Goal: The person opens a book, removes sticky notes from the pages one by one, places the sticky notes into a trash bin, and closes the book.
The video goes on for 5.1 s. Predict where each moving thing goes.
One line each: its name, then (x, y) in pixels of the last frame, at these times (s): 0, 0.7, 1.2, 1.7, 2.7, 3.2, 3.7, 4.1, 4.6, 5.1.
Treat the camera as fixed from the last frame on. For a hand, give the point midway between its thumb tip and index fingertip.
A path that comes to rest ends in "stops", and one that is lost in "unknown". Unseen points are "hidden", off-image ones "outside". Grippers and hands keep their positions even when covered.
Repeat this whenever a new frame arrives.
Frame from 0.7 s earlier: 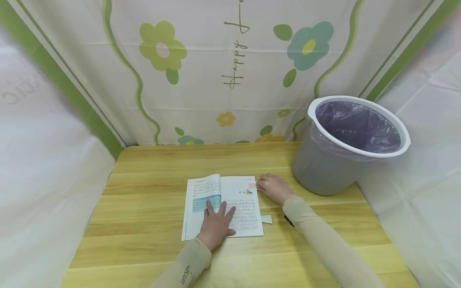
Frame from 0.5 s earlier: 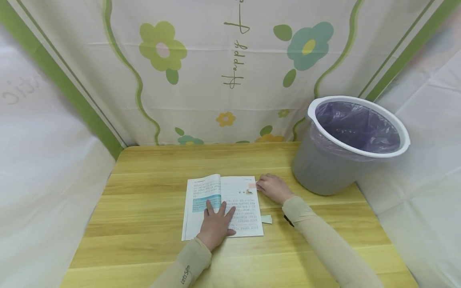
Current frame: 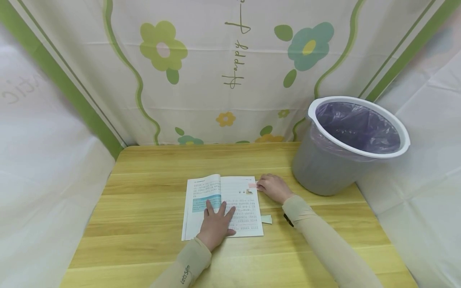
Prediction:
pink sticky note strip: (254, 186) (255, 185) (257, 182) (265, 179) (291, 183) (305, 185) (336, 168) (361, 142) (362, 123) (351, 124)
right hand: (257, 188) (258, 188) (261, 185) (268, 183) (297, 189) (313, 191) (347, 174) (375, 147) (375, 126) (363, 127)

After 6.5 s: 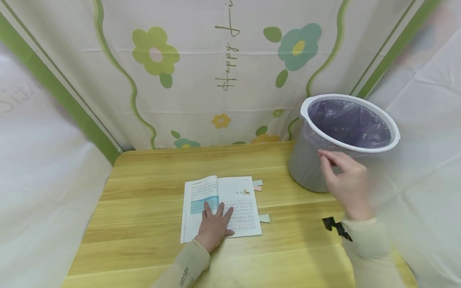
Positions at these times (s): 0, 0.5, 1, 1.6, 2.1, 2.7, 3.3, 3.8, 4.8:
left hand: (233, 224) (233, 223) (233, 223) (233, 223) (233, 223) (218, 209) (189, 202) (184, 193) (214, 200)
right hand: (324, 155) (294, 188) (269, 214) (258, 226) (256, 224) (249, 217) (215, 227) (207, 239) (217, 231)

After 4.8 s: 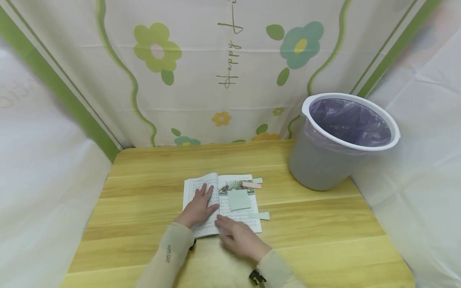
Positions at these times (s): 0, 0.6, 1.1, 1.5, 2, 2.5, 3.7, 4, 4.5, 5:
pale green square sticky note: (239, 199) (239, 199) (239, 199) (236, 196) (237, 195) (237, 194) (243, 188) (247, 186) (258, 180) (277, 171)
left hand: (214, 197) (225, 210) (227, 212) stops
right hand: (218, 228) (239, 205) (235, 207) (233, 211) (234, 212) (236, 206) (249, 187) (255, 184) (267, 178) (287, 170)

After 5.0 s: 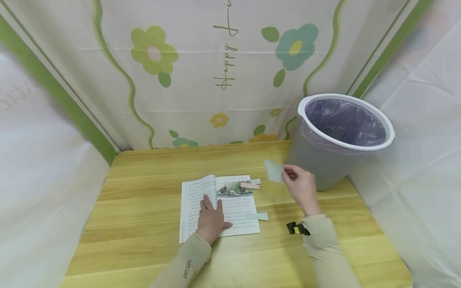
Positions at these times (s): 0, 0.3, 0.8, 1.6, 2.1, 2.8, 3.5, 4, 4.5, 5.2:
pale green square sticky note: (274, 171) (296, 156) (345, 113) (346, 110) (341, 122) hidden hidden hidden hidden hidden
left hand: (225, 215) (225, 215) (225, 215) (225, 215) (225, 215) (225, 215) (227, 216) (235, 219) stops
right hand: (284, 170) (308, 154) (362, 110) (361, 104) (353, 116) (355, 109) (326, 136) (307, 165) (293, 192) (266, 217)

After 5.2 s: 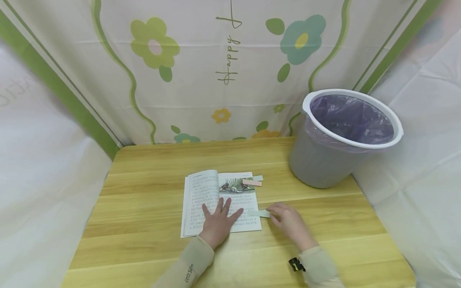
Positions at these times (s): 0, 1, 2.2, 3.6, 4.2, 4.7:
pale green sticky note strip: (259, 214) (256, 213) (256, 212) (273, 201) (308, 184) (342, 161)
right hand: (269, 215) (260, 217) (261, 214) (280, 206) (319, 194) (356, 169)

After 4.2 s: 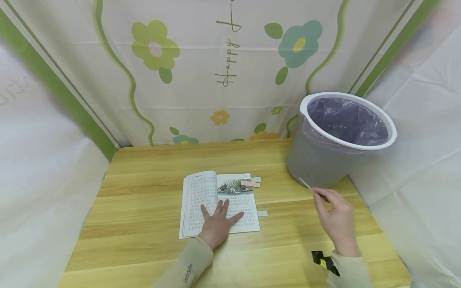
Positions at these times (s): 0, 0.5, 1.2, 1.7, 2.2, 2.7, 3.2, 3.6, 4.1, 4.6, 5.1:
pale green sticky note strip: (305, 184) (338, 162) (354, 121) (347, 116) hidden hidden hidden hidden hidden hidden hidden
right hand: (317, 194) (352, 170) (368, 126) (360, 117) (353, 120) (341, 119) (298, 151) (267, 179) (258, 188) (252, 188) (251, 187)

